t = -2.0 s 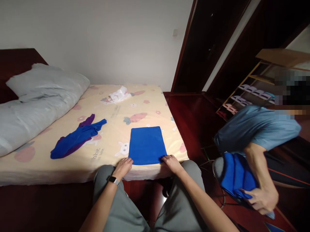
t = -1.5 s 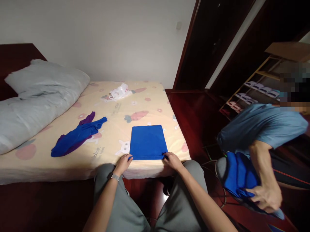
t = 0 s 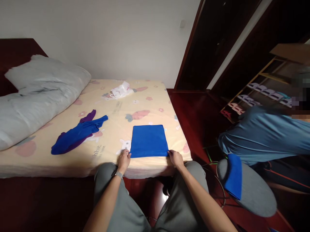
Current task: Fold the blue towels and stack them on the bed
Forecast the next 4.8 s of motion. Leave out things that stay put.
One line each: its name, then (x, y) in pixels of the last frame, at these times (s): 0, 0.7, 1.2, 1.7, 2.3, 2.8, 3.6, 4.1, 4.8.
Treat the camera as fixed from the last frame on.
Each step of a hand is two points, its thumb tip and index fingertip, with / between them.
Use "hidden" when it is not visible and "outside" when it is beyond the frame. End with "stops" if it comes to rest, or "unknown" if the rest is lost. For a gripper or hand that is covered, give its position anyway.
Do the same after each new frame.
left hand: (129, 154)/(129, 152) (131, 156)/(132, 154) (131, 152)/(133, 150) (141, 163)/(141, 153) (134, 162)/(133, 153) (134, 157)/(135, 155) (132, 155)/(131, 158) (130, 153)/(129, 153) (133, 160)/(136, 156)
right hand: (169, 151)/(168, 152) (169, 153)/(169, 150) (169, 153)/(167, 149) (144, 166)/(143, 154) (166, 161)/(164, 150) (171, 156)/(170, 155) (168, 153)/(169, 154) (169, 152)/(170, 152) (167, 159)/(166, 156)

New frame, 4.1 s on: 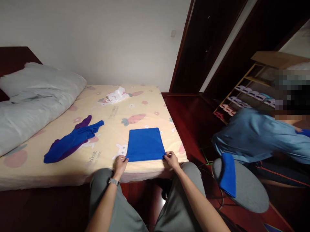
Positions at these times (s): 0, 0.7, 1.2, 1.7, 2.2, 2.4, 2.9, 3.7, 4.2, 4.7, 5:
left hand: (127, 158)/(126, 158) (130, 164)/(133, 160) (127, 166)/(133, 161) (127, 165)/(131, 161) (126, 168)/(130, 164) (127, 163)/(129, 160) (127, 161)/(127, 160) (128, 160)/(126, 164) (125, 160)/(124, 163) (127, 160)/(127, 158) (140, 167)/(144, 161)
right hand: (165, 155)/(166, 155) (164, 162)/(162, 159) (165, 163)/(161, 160) (166, 161)/(162, 158) (166, 164)/(161, 161) (166, 161)/(163, 158) (165, 156)/(164, 154) (165, 155)/(164, 157) (166, 157)/(165, 156) (166, 158)/(166, 155) (157, 162)/(155, 158)

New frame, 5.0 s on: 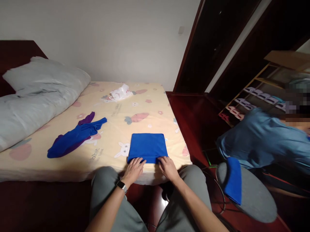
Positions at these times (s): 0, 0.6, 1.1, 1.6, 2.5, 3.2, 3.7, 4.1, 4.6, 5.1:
left hand: (142, 167)/(146, 160) (141, 167)/(145, 159) (136, 163)/(139, 159) (148, 171)/(151, 160) (129, 162)/(136, 155) (129, 164)/(136, 159) (129, 157)/(129, 152) (131, 157)/(130, 155) stops
right hand: (160, 163)/(157, 158) (153, 167)/(151, 158) (166, 162)/(163, 158) (151, 167)/(152, 156) (164, 164)/(162, 155) (168, 163)/(163, 157) (168, 156)/(166, 152) (167, 153)/(166, 154) stops

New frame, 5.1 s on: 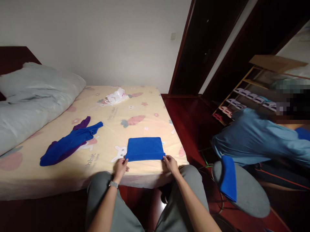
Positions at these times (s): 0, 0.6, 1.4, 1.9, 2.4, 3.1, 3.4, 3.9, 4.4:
left hand: (128, 159)/(127, 161) (128, 157)/(126, 159) (128, 157)/(128, 159) (128, 157)/(125, 158) (127, 159)/(126, 157) (141, 170)/(143, 159) (134, 166)/(136, 157) (130, 159)/(131, 154) (130, 142)/(129, 144)
right hand: (164, 156)/(163, 158) (164, 156)/(165, 161) (163, 154)/(165, 157) (163, 156)/(165, 158) (165, 157)/(166, 156) (151, 168)/(151, 157) (159, 166)/(157, 157) (164, 155)/(162, 152) (162, 141)/(161, 142)

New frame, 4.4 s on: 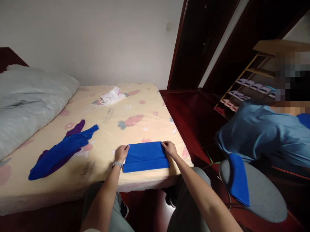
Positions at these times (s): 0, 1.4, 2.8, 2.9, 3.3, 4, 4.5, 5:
left hand: (128, 146)/(128, 148) (128, 172)/(136, 163) (127, 165)/(126, 162) (128, 166)/(127, 162) (126, 165)/(127, 163) (129, 163)/(127, 166) (127, 165)/(125, 168) (139, 171)/(141, 161)
right hand: (163, 143)/(162, 144) (165, 165)/(158, 159) (167, 161)/(165, 159) (166, 160)/(164, 159) (168, 159)/(166, 157) (167, 159)/(168, 161) stops

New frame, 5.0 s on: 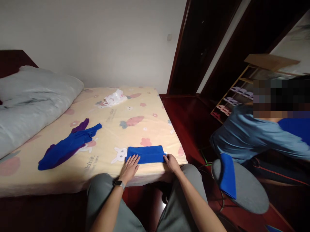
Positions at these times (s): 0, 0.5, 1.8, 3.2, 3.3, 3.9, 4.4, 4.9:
left hand: (139, 165)/(141, 156) (135, 165)/(140, 156) (129, 159)/(128, 155) (133, 160)/(138, 150) (133, 159)/(138, 150) (130, 160)/(136, 153) (128, 158)/(129, 153) (129, 158)/(129, 153)
right hand: (165, 155)/(165, 158) (165, 156)/(166, 153) (164, 156)/(164, 152) (158, 157)/(156, 147) (158, 156)/(156, 147) (162, 154)/(157, 148) (165, 154)/(162, 151) (165, 152)/(166, 148)

